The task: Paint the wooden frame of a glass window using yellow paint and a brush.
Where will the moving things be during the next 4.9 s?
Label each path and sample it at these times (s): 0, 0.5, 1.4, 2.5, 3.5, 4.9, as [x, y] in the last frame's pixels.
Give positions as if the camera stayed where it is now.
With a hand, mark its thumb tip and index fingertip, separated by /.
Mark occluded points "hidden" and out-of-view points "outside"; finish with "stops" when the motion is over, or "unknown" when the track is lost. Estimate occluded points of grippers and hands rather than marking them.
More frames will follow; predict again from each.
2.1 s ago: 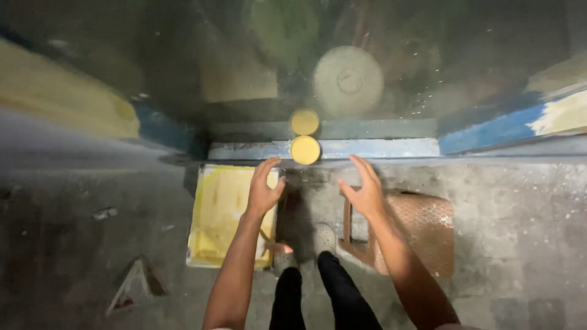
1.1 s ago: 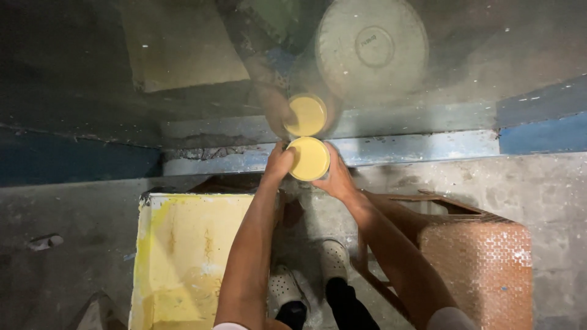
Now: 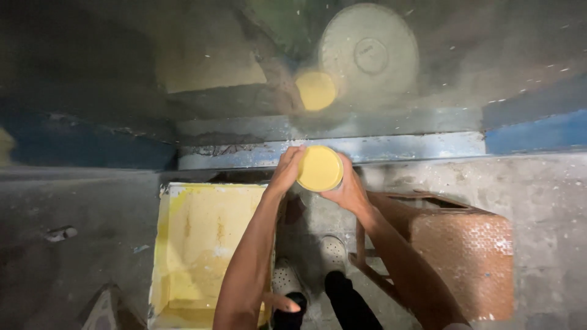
small tub of yellow paint: [319, 169] [290, 200] [196, 294] [156, 309] outside outside
wide paintbrush with orange handle: [266, 298] [266, 298] [266, 298] [257, 248] outside hidden
left hand: [301, 148]/[303, 150] [257, 182]/[266, 173] [164, 295]/[175, 267] [119, 312]/[134, 281] outside/[322, 284] outside/[534, 309]
right hand: [318, 189]/[335, 153] [297, 230]/[310, 167] [296, 268]/[313, 234] [272, 250]/[265, 247] unknown

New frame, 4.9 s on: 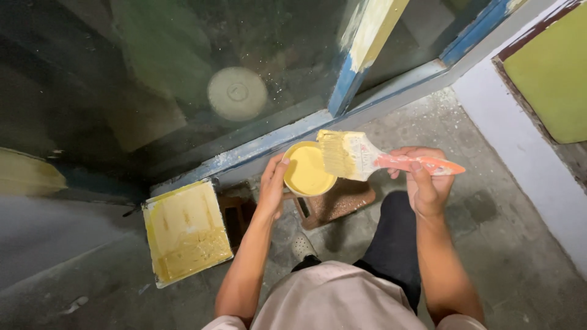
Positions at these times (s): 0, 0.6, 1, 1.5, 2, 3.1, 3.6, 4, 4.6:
small tub of yellow paint: [309, 170] [331, 166] [345, 161] [380, 139] [406, 119] [340, 103] [300, 122] [281, 97] [270, 17]
wide paintbrush with orange handle: [378, 159] [403, 150] [415, 145] [455, 106] [487, 67] [388, 67] [317, 81] [313, 38] outside
left hand: [284, 160]/[291, 154] [305, 157]/[311, 151] [322, 150]/[327, 145] [357, 130]/[360, 125] [382, 114]/[380, 109] [320, 93]/[324, 90] [278, 107]/[285, 103] [256, 79]/[267, 78] outside
right hand: [417, 163]/[411, 154] [444, 152]/[437, 144] [451, 140]/[447, 132] [485, 98]/[476, 95] [518, 53]/[506, 55] [416, 57]/[407, 56] [336, 67]/[329, 71] [340, 24]/[332, 27] outside

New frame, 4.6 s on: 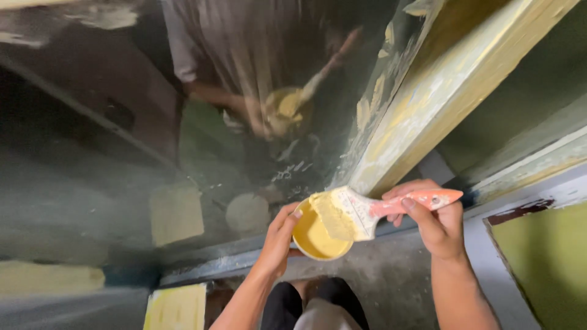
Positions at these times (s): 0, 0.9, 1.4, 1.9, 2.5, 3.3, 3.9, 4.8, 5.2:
small tub of yellow paint: [321, 230] [332, 230] [324, 228] [306, 228] [294, 216] [251, 199] [257, 185] [281, 184] [260, 189]
wide paintbrush with orange handle: [372, 210] [377, 209] [371, 206] [364, 207] [376, 183] [390, 103] [466, 57] [584, 111] [368, 126]
left hand: [298, 212]/[306, 205] [305, 213]/[312, 206] [295, 209]/[304, 203] [274, 201]/[284, 197] [256, 187]/[271, 186] [194, 168]/[227, 161] [206, 154]/[235, 151] [235, 151]/[261, 148] [214, 161]/[243, 160]
right hand: [409, 199]/[400, 195] [407, 201]/[400, 195] [411, 195]/[403, 189] [408, 200]/[399, 194] [436, 174]/[419, 165] [477, 100]/[475, 88] [552, 78]/[563, 61] outside [393, 171]/[437, 164]

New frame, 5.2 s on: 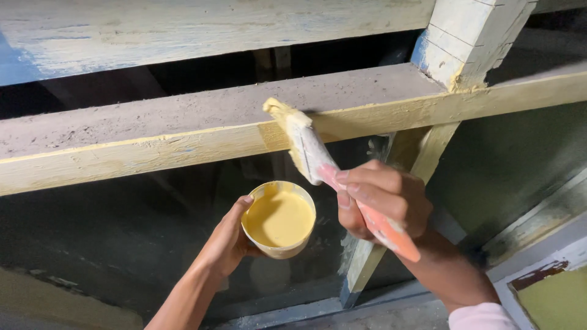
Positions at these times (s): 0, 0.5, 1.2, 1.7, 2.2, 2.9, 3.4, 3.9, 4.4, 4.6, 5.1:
small tub of yellow paint: [279, 218] [301, 213] [346, 207] [358, 210] [354, 208] [365, 213] [369, 216] [360, 217] [337, 221] [324, 222] [305, 225]
wide paintbrush with orange handle: [325, 169] [437, 138] outside [544, 141] [473, 165] outside [537, 165] [529, 152] [538, 164] [397, 173] [323, 164]
left hand: [247, 198]/[266, 198] [273, 190]/[288, 192] [322, 179]/[336, 184] [335, 182]/[349, 186] [331, 183]/[344, 187] [343, 186]/[356, 191] [348, 189]/[359, 194] [339, 190]/[351, 195] [312, 198]/[326, 201] [299, 201]/[312, 203] [279, 205]/[294, 206]
right hand: [341, 189]/[356, 183] [488, 148]/[495, 137] outside [541, 151]/[556, 155] [507, 193]/[528, 180] outside outside [568, 173]/[584, 167] [553, 188]/[558, 189] [392, 194]/[407, 201] [344, 183]/[355, 173]

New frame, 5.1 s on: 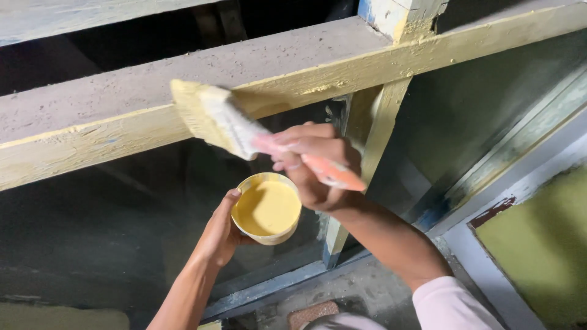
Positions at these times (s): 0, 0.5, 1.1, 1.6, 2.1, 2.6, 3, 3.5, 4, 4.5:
small tub of yellow paint: [267, 208] [272, 205] [261, 208] [268, 207] [238, 224] [193, 242] [186, 242] [155, 259] [141, 260] [139, 257]
wide paintbrush with orange handle: [259, 142] [448, 111] [267, 156] [351, 128] [217, 181] [168, 161] [271, 152] [55, 197] [259, 145] [173, 183]
left hand: [235, 191]/[253, 190] [239, 186]/[258, 185] [230, 190]/[251, 189] [234, 190]/[255, 187] [202, 212]/[224, 207] [149, 238]/[176, 227] [137, 240]/[164, 225] [101, 267]/[130, 250] [85, 269]/[116, 249] [84, 264]/[115, 246]
right hand: [286, 161]/[295, 148] [478, 129]/[493, 126] [277, 187]/[286, 187] [389, 144]/[403, 135] [231, 200]/[234, 202] [194, 168]/[183, 165] [302, 169]/[324, 156] [86, 193]/[90, 182] [284, 160]/[285, 154] [176, 203]/[171, 212]

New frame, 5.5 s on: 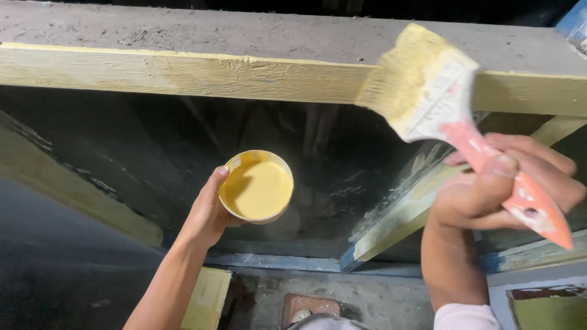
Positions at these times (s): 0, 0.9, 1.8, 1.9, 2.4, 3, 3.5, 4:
small tub of yellow paint: [256, 186] [265, 191] [328, 188] [339, 190] [357, 194] [356, 194] [379, 199] [377, 195]
wide paintbrush with orange handle: [457, 132] [275, 130] outside outside [534, 179] outside outside [416, 187]
left hand: [224, 169]/[237, 169] [239, 167]/[260, 170] [304, 163]/[318, 165] [316, 163]/[330, 167] [336, 165]/[349, 168] [335, 167]/[347, 169] [359, 170]/[369, 175] [348, 172]/[362, 178]
right hand: [504, 158]/[520, 151] [266, 153]/[281, 148] outside outside [520, 221]/[554, 217] outside outside [426, 224]/[449, 225]

